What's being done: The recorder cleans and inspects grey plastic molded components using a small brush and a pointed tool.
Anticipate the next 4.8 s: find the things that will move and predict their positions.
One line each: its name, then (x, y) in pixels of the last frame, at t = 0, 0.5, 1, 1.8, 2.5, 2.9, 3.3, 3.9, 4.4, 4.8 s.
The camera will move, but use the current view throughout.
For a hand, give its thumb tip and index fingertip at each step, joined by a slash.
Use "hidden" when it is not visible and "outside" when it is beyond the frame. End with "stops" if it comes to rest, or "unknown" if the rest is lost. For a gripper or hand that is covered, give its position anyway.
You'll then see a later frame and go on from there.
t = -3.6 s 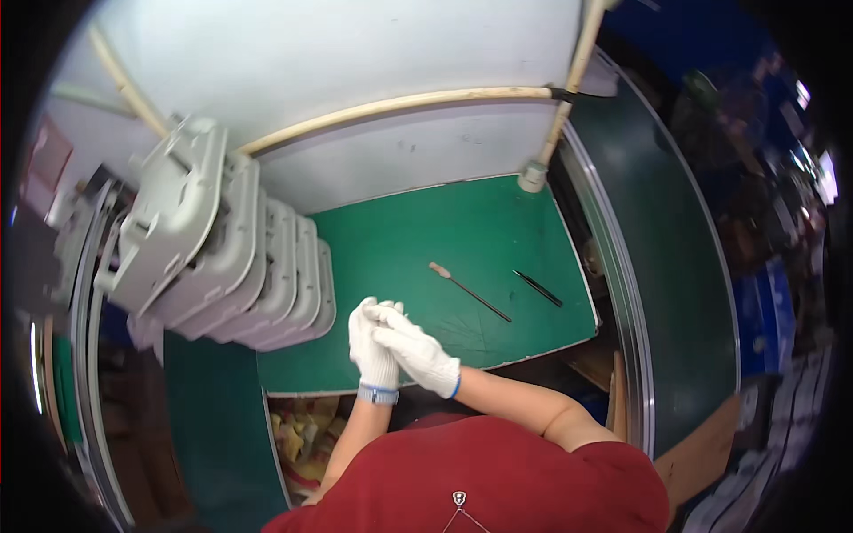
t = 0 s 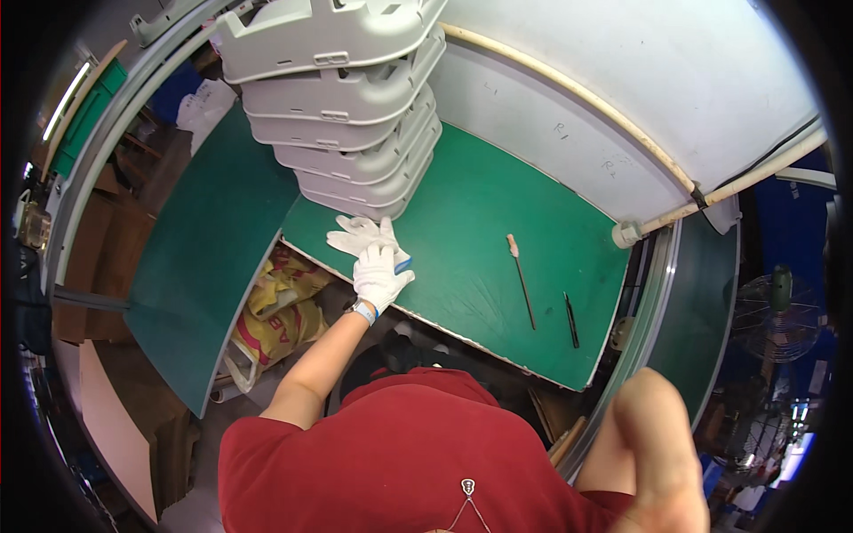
grey plastic molded shell: (327, 32) (327, 32) (327, 32) (327, 32) (327, 32) (342, 22) outside (446, 195) (477, 286) (488, 280)
black pointed tool: (570, 321) (570, 321) (570, 321) (570, 321) (570, 321) (570, 321) (570, 321) (564, 310) (573, 310) (514, 295)
left hand: (401, 271)/(383, 250) (429, 294)/(428, 288) (474, 318)/(477, 311) (482, 335)/(480, 338) (444, 311)/(451, 291) (261, 68)/(308, 23) (252, 27)/outside (313, 175)/(321, 147) (418, 248)/(425, 232) (481, 294)/(482, 250)

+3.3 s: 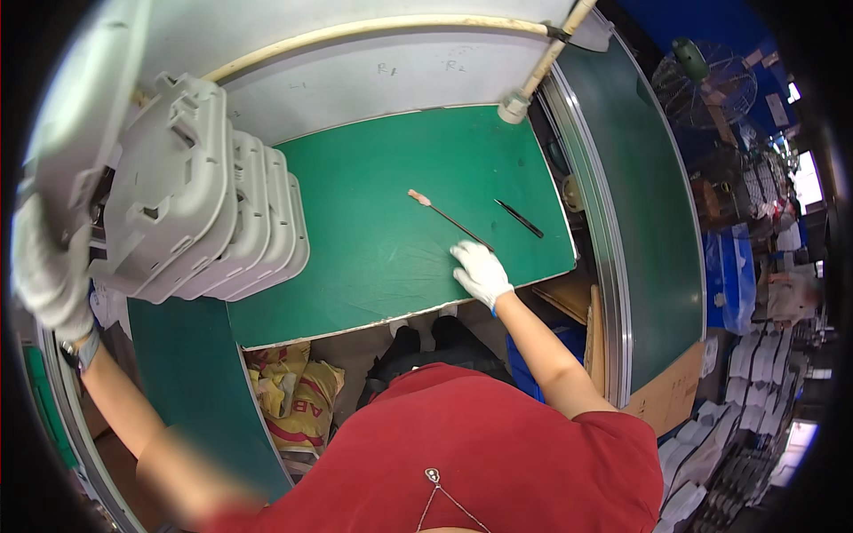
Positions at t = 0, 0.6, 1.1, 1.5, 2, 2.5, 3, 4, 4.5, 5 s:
grey plastic molded shell: (83, 120) (329, 206) (419, 252) (423, 243) stops
thin brush with pink tip: (449, 219) (449, 219) (449, 219) (449, 219) (449, 219) (449, 219) (449, 219) (510, 181) (509, 210) (397, 239)
black pointed tool: (520, 219) (512, 214) (517, 209) (452, 244) (441, 247) (439, 245) (438, 246) (527, 236) stops
left hand: (74, 224)/(49, 188) (211, 295)/(199, 264) (345, 264)/(341, 244) (426, 258)/(398, 222) (438, 257)/(399, 224) (438, 256)/(401, 225) (437, 256)/(402, 227) (424, 239)/(419, 222) (424, 240)/(421, 223) (413, 236)/(399, 223)
right hand: (458, 272)/(454, 250) (507, 211)/(507, 206) (518, 223)/(515, 210) (456, 257)/(440, 241) (451, 255)/(438, 247) (450, 255)/(436, 246) (449, 258)/(436, 248) (508, 182)/(502, 167) (498, 208)/(490, 206) (379, 238)/(356, 247)

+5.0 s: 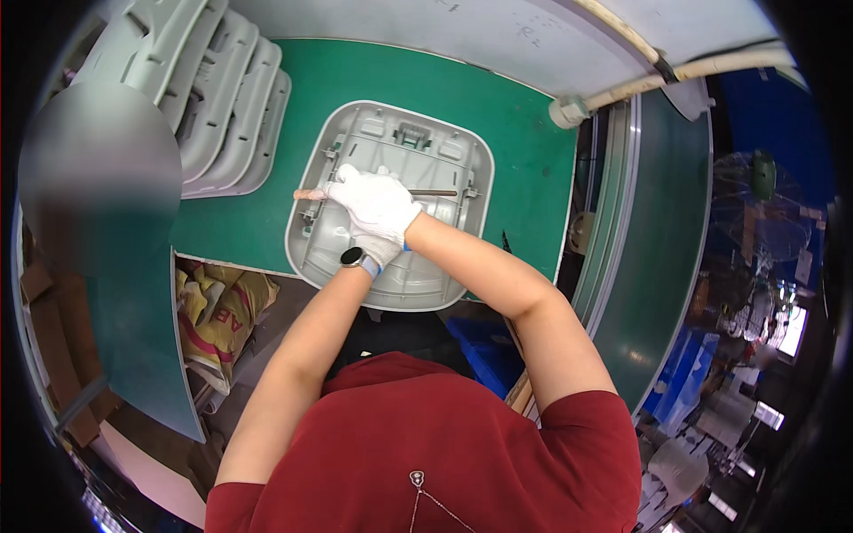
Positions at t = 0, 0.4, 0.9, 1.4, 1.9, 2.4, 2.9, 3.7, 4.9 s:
grey plastic molded shell: (392, 207) (392, 207) (390, 204) (405, 179) (437, 203) (436, 209) (323, 217) (165, 345) (156, 354)
grey plastic molded shell: (131, 60) (131, 60) (131, 60) (131, 60) (131, 60) (131, 60) (131, 60) (131, 60) (112, 24)
thin brush with pink tip: (373, 195) (358, 173) (539, 236) (519, 264) (457, 322) (475, 298) (511, 224) (490, 209) (511, 220)
left hand: (394, 197)/(385, 175) (411, 206)/(402, 179) (447, 293)/(447, 263) (417, 268)/(443, 236) (359, 304)/(364, 263) (357, 298)/(349, 269) (228, 289)/(239, 265) (173, 403)/(175, 392) unknown
right hand: (351, 188)/(322, 188) (346, 156)/(312, 151) (525, 229)/(530, 208) (509, 264)/(517, 244) (448, 308)/(431, 284) (475, 275)/(462, 248) (509, 223)/(509, 210) (465, 194)/(469, 176) (505, 263)/(510, 250)

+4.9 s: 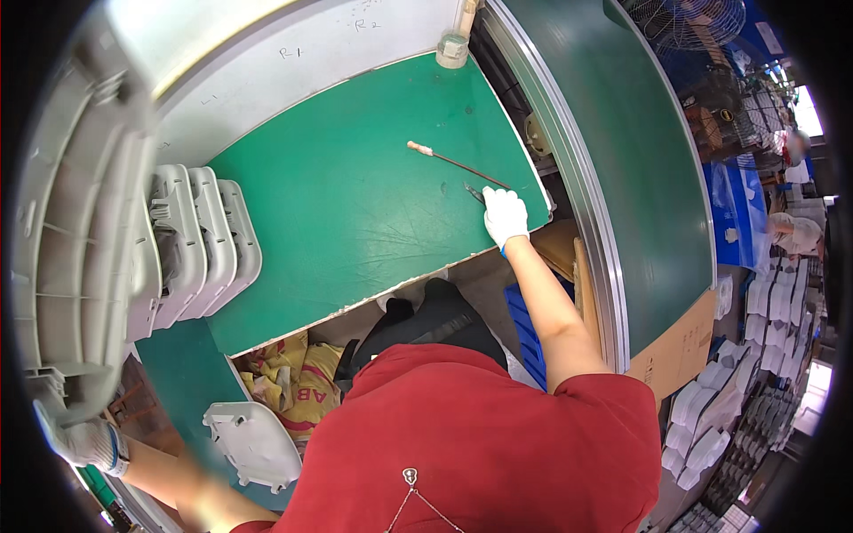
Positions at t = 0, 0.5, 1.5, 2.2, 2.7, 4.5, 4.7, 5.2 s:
grey plastic molded shell: (83, 227) (358, 225) (365, 228) (365, 228) (365, 228) (365, 228) (365, 228) (358, 227)
thin brush with pink tip: (460, 165) (460, 165) (460, 165) (460, 165) (460, 165) (311, 191) (337, 134) (477, 164)
black pointed tool: (482, 200) (456, 175) (372, 230) (370, 230) (477, 203) hidden hidden (468, 203)
right hand: (493, 205)/(489, 192) (465, 191)/(459, 162) (389, 236)/(378, 226) (384, 237)/(378, 228) (479, 209)/(474, 192) (300, 202)/(291, 201) (334, 133)/(321, 127) (484, 169)/(472, 154)

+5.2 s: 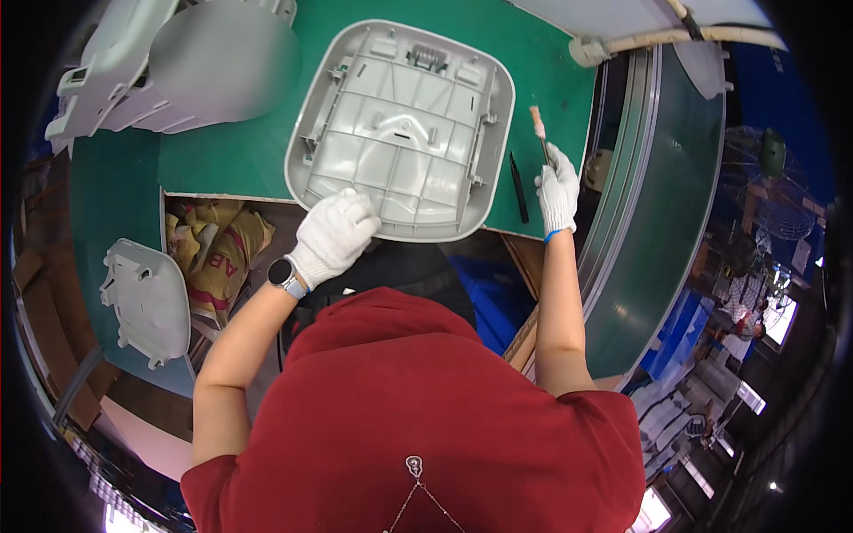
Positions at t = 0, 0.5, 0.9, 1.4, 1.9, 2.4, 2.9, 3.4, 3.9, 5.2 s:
grey plastic molded shell: (145, 302) (145, 302) (145, 302) (145, 302) (145, 302) (138, 305) (107, 308) (129, 295) (138, 283) (165, 286)
grey plastic molded shell: (400, 131) (404, 138) (404, 135) (401, 140) (339, 140) stops
thin brush with pink tip: (549, 163) (511, 225) (501, 216) (499, 152) (271, 244) (200, 281) (167, 260) (133, 304) (127, 301) (182, 232)
left hand: (362, 242)/(371, 228) (357, 220)/(364, 215) (356, 219)/(365, 210) (378, 218)/(377, 210) (231, 282)/(218, 283) (163, 344)/(163, 333) (150, 327)/(150, 328) (167, 328)/(160, 328) (176, 325)/(170, 322) (148, 352)/(152, 339)
right hand: (547, 169)/(546, 148) (485, 229)/(480, 227) (481, 227)/(472, 222) (499, 155)/(484, 143) (303, 230)/(278, 218) (228, 270)/(216, 255) (196, 244)/(183, 230) (153, 281)/(147, 286) (148, 293)/(154, 289) (217, 215)/(208, 205)

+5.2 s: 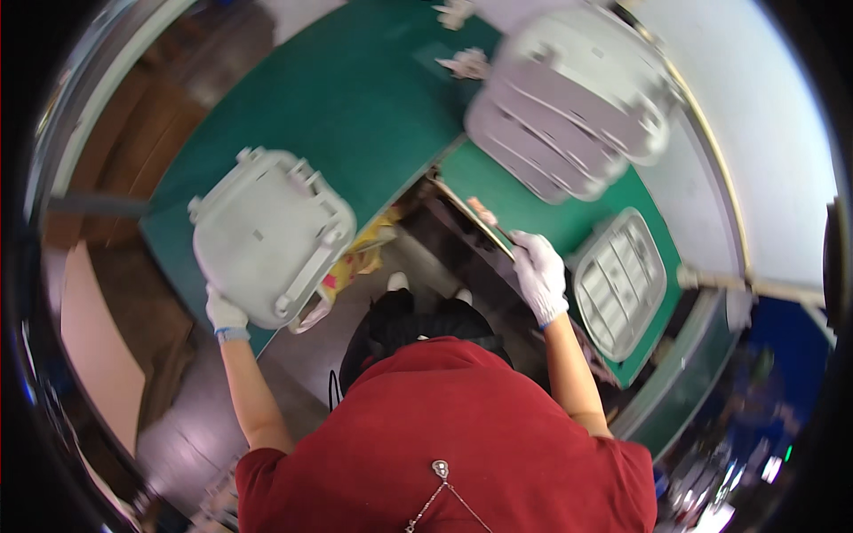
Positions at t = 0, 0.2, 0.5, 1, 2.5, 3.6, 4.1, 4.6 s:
grey plastic molded shell: (272, 237) (249, 243) (310, 238) stops
grey plastic molded shell: (618, 282) (618, 282) (618, 282) (626, 280) (239, 246) (250, 239) stops
grey plastic molded shell: (593, 80) (593, 80) (593, 80) (593, 80) (593, 80) (593, 80) (608, 80) (699, 76)
thin brush with pink tip: (517, 245) (551, 265) (637, 331) hidden (621, 333) stops
left hand: (209, 282)/(221, 273) (202, 289)/(201, 285) (337, 225)/(326, 204) (583, 315)/(587, 310) (184, 322)/(194, 308) (291, 188)/(258, 157) (554, 89)/(600, 99) (632, 99)/(687, 65)
right hand: (515, 251)/(514, 238) (548, 269)/(551, 253) (629, 335)/(645, 327) (618, 335)/(630, 328) (297, 222)/(312, 201) (345, 221)/(354, 196) (559, 362)/(562, 359) (591, 347)/(600, 344)

